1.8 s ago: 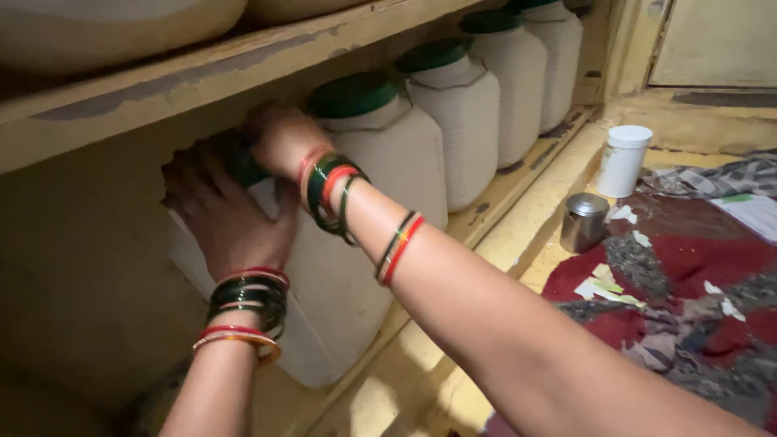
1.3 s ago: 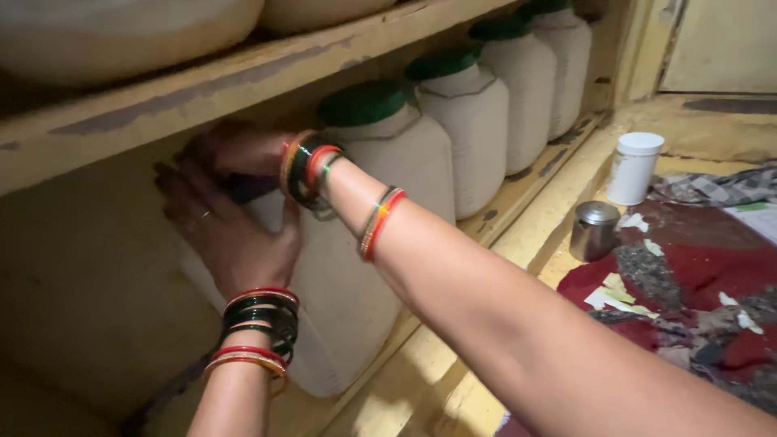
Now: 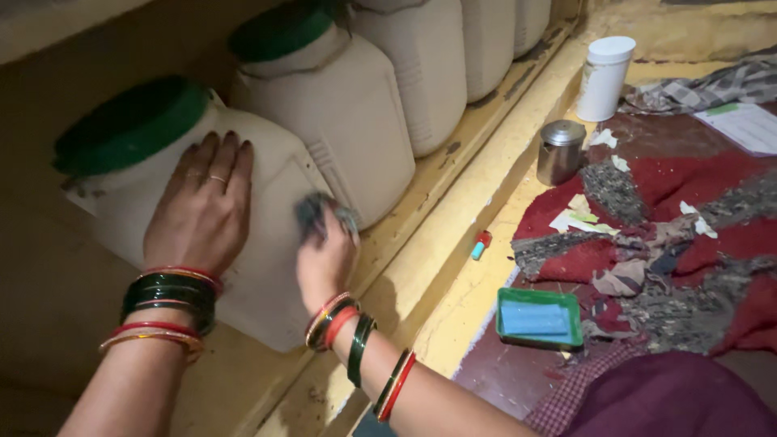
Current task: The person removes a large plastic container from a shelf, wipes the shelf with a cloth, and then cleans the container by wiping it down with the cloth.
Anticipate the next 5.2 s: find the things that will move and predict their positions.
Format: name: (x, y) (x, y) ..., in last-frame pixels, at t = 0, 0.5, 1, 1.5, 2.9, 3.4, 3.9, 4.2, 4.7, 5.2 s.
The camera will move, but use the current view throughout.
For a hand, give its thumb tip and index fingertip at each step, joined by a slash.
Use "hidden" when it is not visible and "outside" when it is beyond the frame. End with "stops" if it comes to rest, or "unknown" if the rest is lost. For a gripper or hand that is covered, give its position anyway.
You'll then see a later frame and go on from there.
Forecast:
large white plastic container with green lid: (216, 216) (206, 213) (222, 220) (234, 222) (197, 240) (207, 222) (211, 230) (204, 206) stops
blue and pink patterned cloth: (322, 216) (329, 215) (244, 118) (241, 128) (192, 142) (188, 135) (236, 180) (287, 223) (236, 185) (293, 227)
left hand: (233, 188)/(239, 144) (230, 172)/(229, 131) (220, 171)/(213, 128) (202, 169)/(191, 128) (164, 143)/(120, 105) (166, 148)/(115, 101) (213, 205)/(177, 163) (251, 229)/(239, 198) (272, 245)/(260, 250) (294, 251)/(310, 242)
right hand: (316, 231)/(316, 197) (326, 228)/(334, 196) (257, 128)/(242, 99) (268, 127)/(236, 101) (209, 186)/(163, 157) (198, 177)/(157, 149) (224, 231)/(205, 198) (282, 254)/(269, 220) (244, 202)/(263, 159) (297, 237)/(316, 209)

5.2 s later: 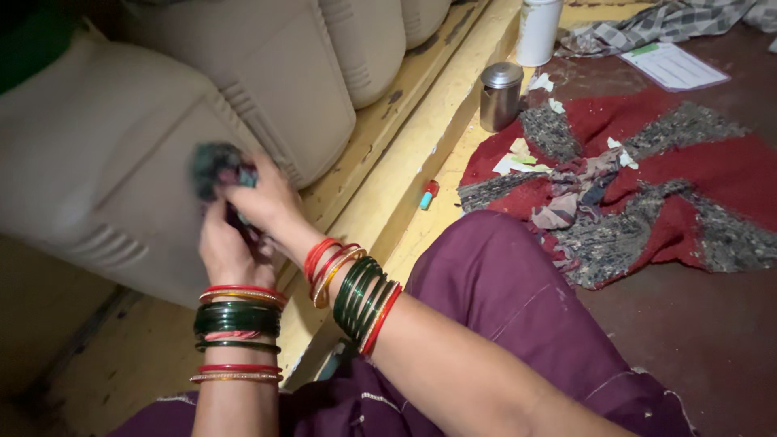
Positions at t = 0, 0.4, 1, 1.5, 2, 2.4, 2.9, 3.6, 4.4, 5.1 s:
large white plastic container with green lid: (119, 164) (119, 164) (119, 164) (119, 164) (119, 164) (119, 164) (119, 164) (119, 164) (142, 179) (136, 190)
blue and pink patterned cloth: (223, 180) (261, 196) (246, 178) (245, 191) (215, 189) (130, 169) (132, 187) (121, 247) (162, 55) (124, 65)
left hand: (226, 203)/(243, 194) (253, 213)/(271, 208) (243, 193)/(262, 182) (234, 204)/(259, 191) (201, 205)/(233, 189) (135, 203)/(176, 189) (141, 220)/(157, 204) (173, 259)/(148, 262) (122, 90)/(59, 31) (118, 125)/(37, 62)
right hand: (229, 190)/(248, 162) (263, 200)/(274, 166) (243, 188)/(260, 157) (243, 199)/(263, 168) (220, 200)/(233, 162) (140, 189)/(164, 144) (154, 196)/(172, 158) (144, 265)/(100, 258) (201, 69)/(168, 43) (155, 64)/(127, 38)

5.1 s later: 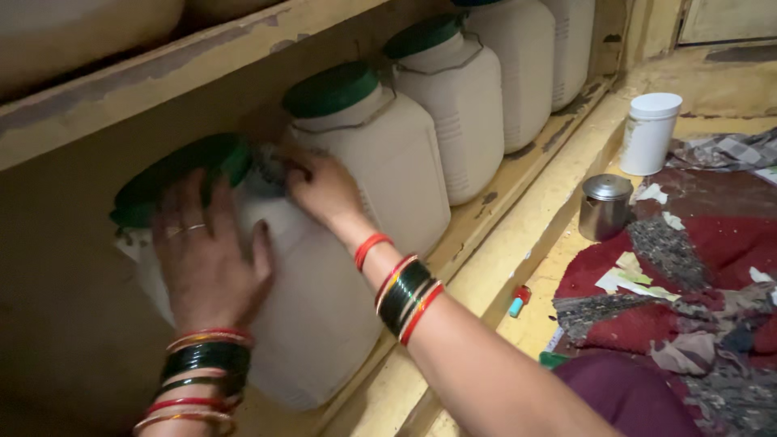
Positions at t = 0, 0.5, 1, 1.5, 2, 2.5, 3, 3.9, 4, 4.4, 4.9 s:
large white plastic container with green lid: (257, 277) (225, 306) (220, 310) (220, 323) (208, 322) (210, 331) (208, 319) (295, 308) stops
blue and pink patterned cloth: (270, 170) (245, 223) (249, 203) (253, 230) (236, 216) (233, 219) (237, 215) (287, 282) (314, 306) (286, 328) (283, 342)
left hand: (260, 225)/(216, 176) (211, 216)/(169, 188) (258, 223)/(216, 187) (227, 228)/(194, 181) (220, 224)/(174, 188) (218, 236)/(172, 196) (257, 278)/(229, 222) (308, 357)/(329, 336) (310, 363)/(332, 344) (308, 365)/(327, 341) (295, 378)/(313, 358)
right hand: (293, 170)/(276, 149) (265, 240)/(258, 208) (260, 196)/(249, 175) (266, 259)/(267, 217) (259, 239)/(252, 212) (262, 220)/(250, 196) (276, 260)/(254, 223) (303, 311)/(311, 275) (328, 325)/(333, 292) (316, 360)/(313, 328) (318, 379)/(312, 346)

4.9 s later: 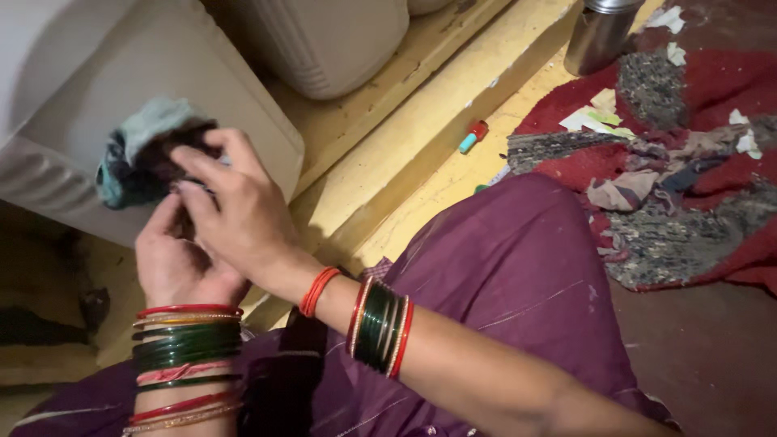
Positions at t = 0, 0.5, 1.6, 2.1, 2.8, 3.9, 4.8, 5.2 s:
blue and pink patterned cloth: (152, 154) (151, 177) (192, 131) (207, 104) (283, 157) (256, 151) (262, 179) (252, 172)
left hand: (180, 195)/(200, 177) (180, 197)/(211, 180) (212, 166)/(233, 152) (235, 155)/(260, 138) (271, 189)/(294, 185) (244, 200)/(268, 190) (248, 210)/(269, 208) (226, 206)/(252, 199)
right hand: (195, 195)/(187, 162) (188, 195)/(196, 183) (228, 163)/(225, 140) (247, 148)/(241, 120) (283, 182)/(290, 171) (225, 189)/(254, 181) (262, 189)/(267, 147) (254, 189)/(251, 134)

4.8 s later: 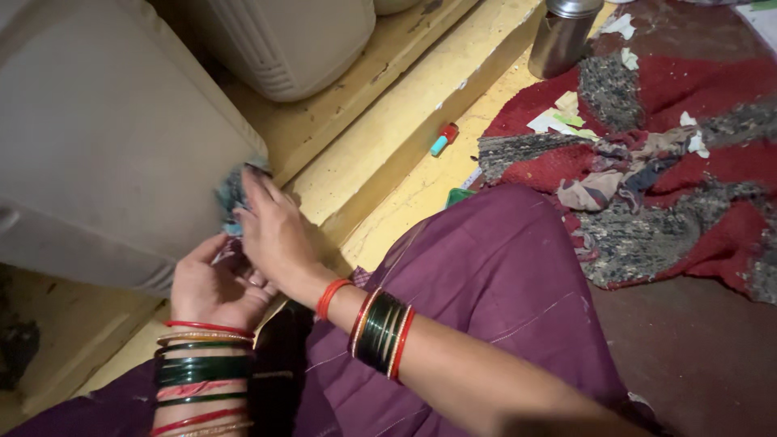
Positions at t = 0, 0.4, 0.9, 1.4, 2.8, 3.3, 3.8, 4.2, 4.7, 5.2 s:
blue and pink patterned cloth: (238, 198) (227, 191) (227, 188) (242, 192) (196, 188) (225, 192) (214, 182) (132, 78) (193, 105) (192, 190)
left hand: (224, 231)/(247, 228) (198, 228)/(228, 219) (203, 226)/(233, 221) (219, 224)/(246, 228) (195, 226)/(221, 217) (221, 214)/(251, 212) (216, 214)/(239, 210) (168, 125)/(195, 104) (210, 164)/(233, 153) (201, 230)/(226, 220)
right hand: (238, 209)/(243, 162) (230, 208)/(226, 150) (236, 208)/(224, 152) (257, 200)/(244, 150) (230, 205)/(197, 175) (248, 209)/(228, 175) (242, 203)/(221, 165) (165, 106)/(147, 67) (216, 138)/(213, 91) (191, 216)/(196, 174)

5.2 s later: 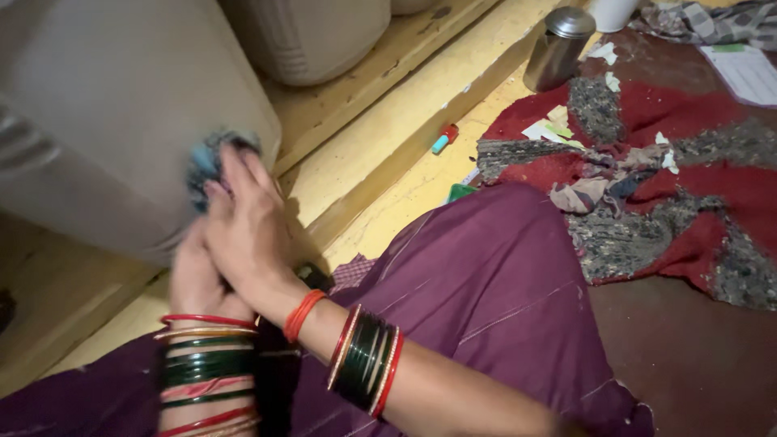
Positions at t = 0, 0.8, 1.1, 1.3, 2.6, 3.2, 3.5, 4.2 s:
large white plastic container with green lid: (109, 97) (109, 97) (109, 97) (109, 97) (64, 79) (66, 89) (73, 108) (102, 108)
blue and pink patterned cloth: (218, 168) (187, 200) (145, 228) (117, 235) (0, 166) outside outside outside
left hand: (221, 209)/(245, 201) (183, 229)/(200, 208) (155, 239)/(165, 224) (105, 252)/(111, 233) (18, 164)/outside outside outside outside
right hand: (215, 193)/(223, 152) (201, 211)/(200, 175) (151, 225)/(166, 187) (124, 233)/(129, 194) (62, 131)/(69, 89) outside outside outside

